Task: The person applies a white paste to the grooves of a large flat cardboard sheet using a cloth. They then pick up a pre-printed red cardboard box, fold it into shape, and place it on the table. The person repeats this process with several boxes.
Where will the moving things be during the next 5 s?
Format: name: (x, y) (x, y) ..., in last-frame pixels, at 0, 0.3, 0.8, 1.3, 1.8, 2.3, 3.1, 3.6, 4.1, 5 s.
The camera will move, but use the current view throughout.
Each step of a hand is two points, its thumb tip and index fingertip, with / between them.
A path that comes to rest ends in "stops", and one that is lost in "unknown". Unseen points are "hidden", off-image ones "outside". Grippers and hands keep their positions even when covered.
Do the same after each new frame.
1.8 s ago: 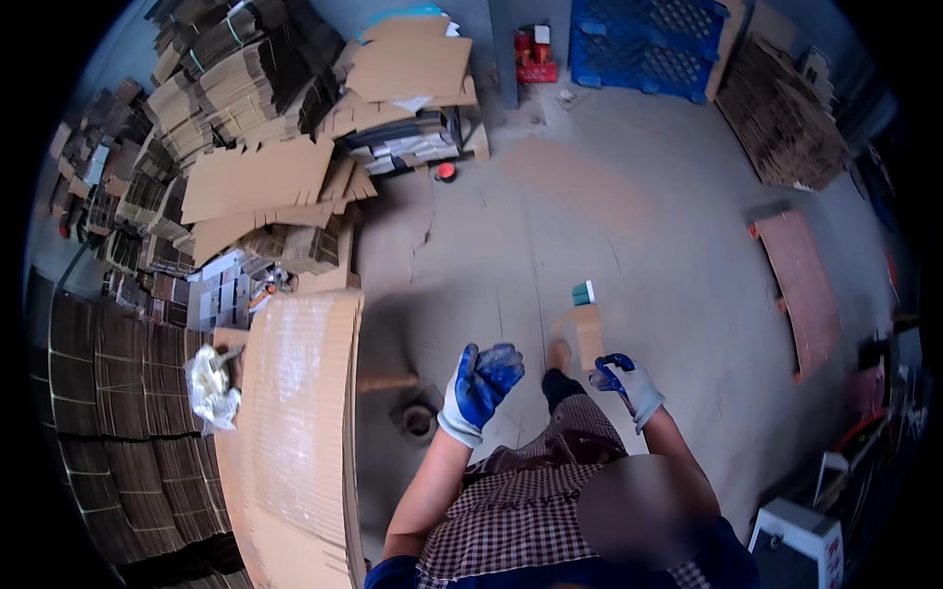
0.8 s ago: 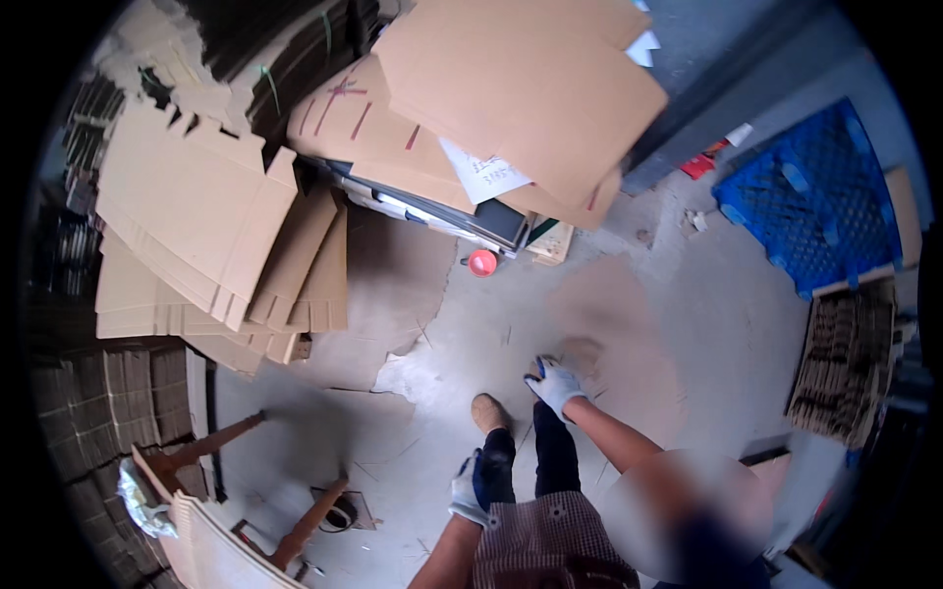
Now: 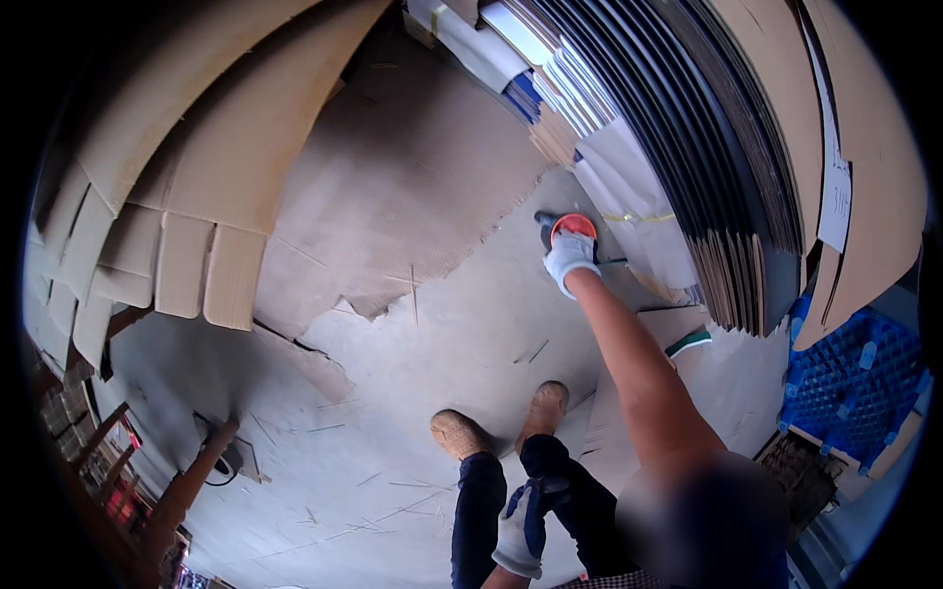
left hand: (546, 499)/(553, 483) (541, 483)/(548, 471) outside unknown
right hand: (546, 259)/(560, 235) (551, 256)/(560, 244) outside unknown

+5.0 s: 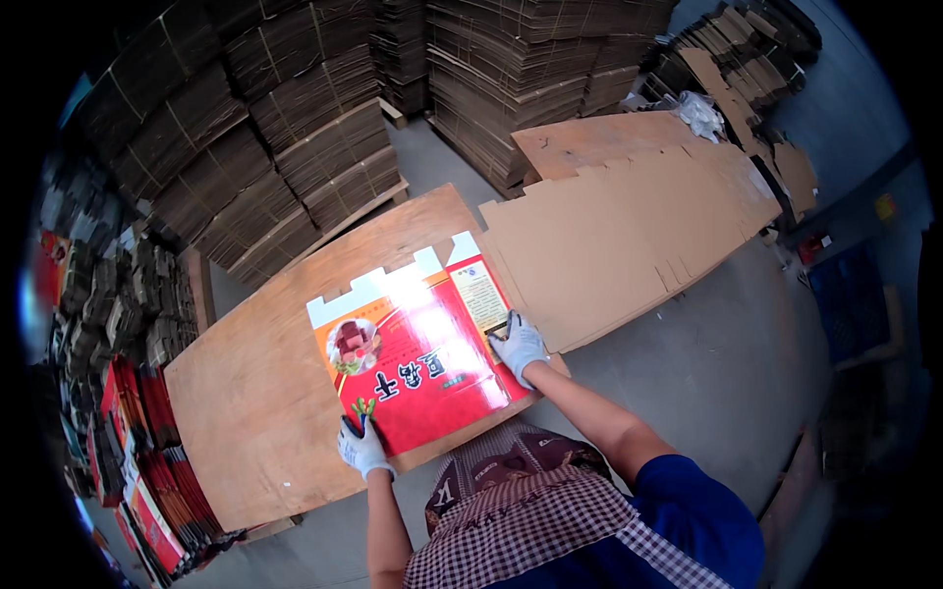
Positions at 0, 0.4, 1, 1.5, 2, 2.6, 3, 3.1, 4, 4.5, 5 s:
red printed cardboard box blank: (420, 350) (426, 343) (422, 340) (416, 352) (308, 382) (308, 382) (308, 382) hidden hidden hidden hidden
red printed cardboard box blank: (619, 243) (619, 243) (609, 241) (622, 241) (621, 240) (484, 307) (441, 357) (434, 364) (429, 361) (428, 367) (414, 368)
left hand: (365, 420)/(342, 419) (406, 406)/(377, 382) (403, 409)/(378, 384) (394, 425)/(370, 406) (397, 423)/(374, 401) (385, 419)/(368, 403) (364, 418)/(338, 405) (364, 419)/(336, 405) (428, 379)/(405, 355) (425, 385)/(403, 360) (428, 389)/(406, 363)
right hand: (491, 335)/(513, 311) (536, 321)/(557, 293) (542, 357)/(558, 303) (568, 383)/(565, 321) (590, 355)/(580, 327) (601, 379)/(593, 358) (520, 404)/(508, 402) (515, 407)/(503, 406) (560, 337)/(563, 334) (560, 307)/(554, 316) (454, 302)/(445, 285)

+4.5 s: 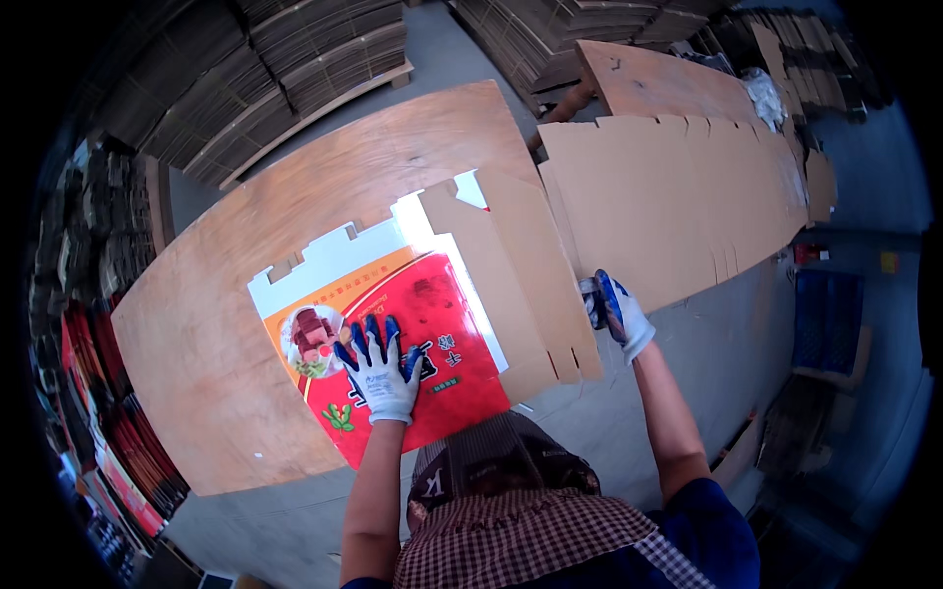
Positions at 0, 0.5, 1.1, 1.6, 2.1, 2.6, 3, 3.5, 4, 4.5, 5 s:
red printed cardboard box blank: (420, 321) (404, 324) (400, 325) (411, 318) (411, 318) (411, 318) (411, 318) hidden hidden hidden hidden
red printed cardboard box blank: (670, 206) (670, 206) (670, 206) (670, 206) (677, 215) (676, 260) (443, 327) (418, 326) (416, 321) (394, 330) (392, 330)
left hand: (418, 355)/(393, 322) (421, 359)/(396, 325) (421, 356)/(395, 326) (412, 354)/(390, 320) (409, 349)/(386, 318) (408, 350)/(387, 318) (326, 358)/(344, 336) (424, 342)/(399, 307) (447, 337)/(424, 301) stops
right hand: (595, 282)/(583, 288) (470, 255)/(461, 229) (465, 281)/(462, 250) (599, 325)/(618, 278) (607, 333)/(617, 292) (718, 475)/(744, 429) (566, 391)/(550, 379) (505, 410)/(502, 418) (579, 268)/(574, 262) (457, 233)/(441, 213) (452, 246)/(439, 229)

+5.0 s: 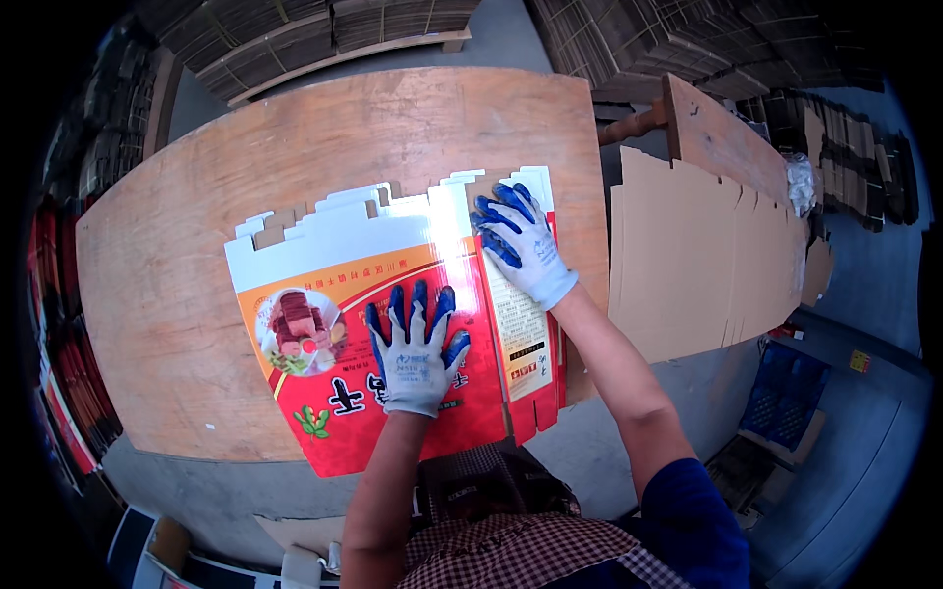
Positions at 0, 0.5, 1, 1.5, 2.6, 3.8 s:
red printed cardboard box blank: (704, 250) (704, 250) (704, 250) (705, 258) (424, 327) (400, 323)
left hand: (461, 344)/(444, 303) (458, 338)/(443, 294) (442, 342)/(428, 297) (359, 357)/(328, 325) (310, 371)/(290, 335) (458, 353)/(440, 310)
right hand: (488, 245)/(479, 222) (479, 280)/(484, 247) (595, 347)/(624, 313) (607, 342)/(642, 300) (544, 419)/(565, 376) (510, 239)/(502, 206)

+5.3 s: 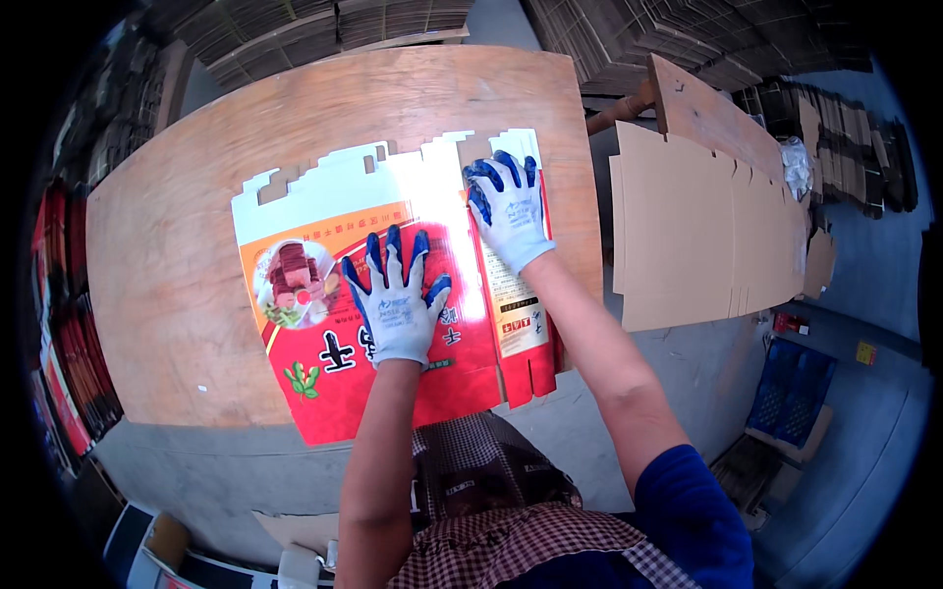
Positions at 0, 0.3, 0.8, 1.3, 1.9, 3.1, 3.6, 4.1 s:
red printed cardboard box blank: (710, 228) (710, 228) (710, 228) (711, 237) (746, 269) (413, 284) (394, 281) (390, 288)
left hand: (443, 283)/(420, 238) (442, 284)/(416, 240) (432, 282)/(406, 241) (425, 288)/(403, 245) (337, 326)/(309, 286) (460, 293)/(438, 244) stops
right hand: (475, 198)/(473, 176) (477, 236)/(486, 207) (583, 307)/(626, 276) (606, 285)/(638, 250) (820, 441)/(835, 398) (591, 307)/(601, 286) (522, 207)/(517, 176) (473, 203)/(467, 179)

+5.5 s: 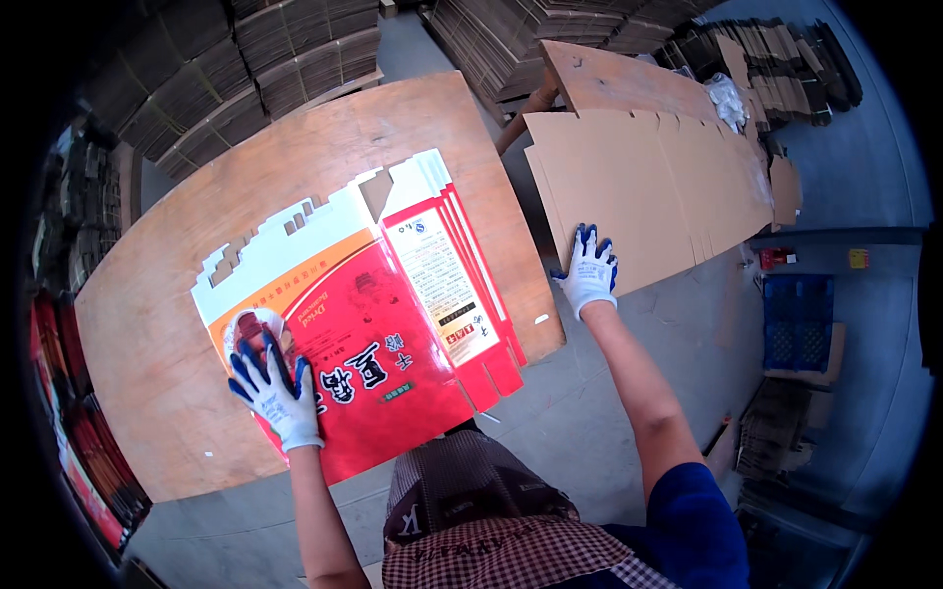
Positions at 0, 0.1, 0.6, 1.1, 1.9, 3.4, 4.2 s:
red printed cardboard box blank: (648, 194) (645, 191) (648, 207) (366, 326) (351, 320) (338, 325) (363, 320)
left hand: (301, 365)/(264, 340) (293, 371)/(254, 348) (295, 364)/(260, 343) (258, 383)/(242, 356) (398, 312)/(361, 273) (404, 315)/(368, 284) (340, 332)/(294, 307)
right hand: (559, 269)/(581, 228) (562, 269)/(582, 232) (828, 331)/(823, 286) (502, 334)/(504, 297) (529, 295)/(535, 271) (395, 245)/(391, 218) (570, 263)/(593, 225)

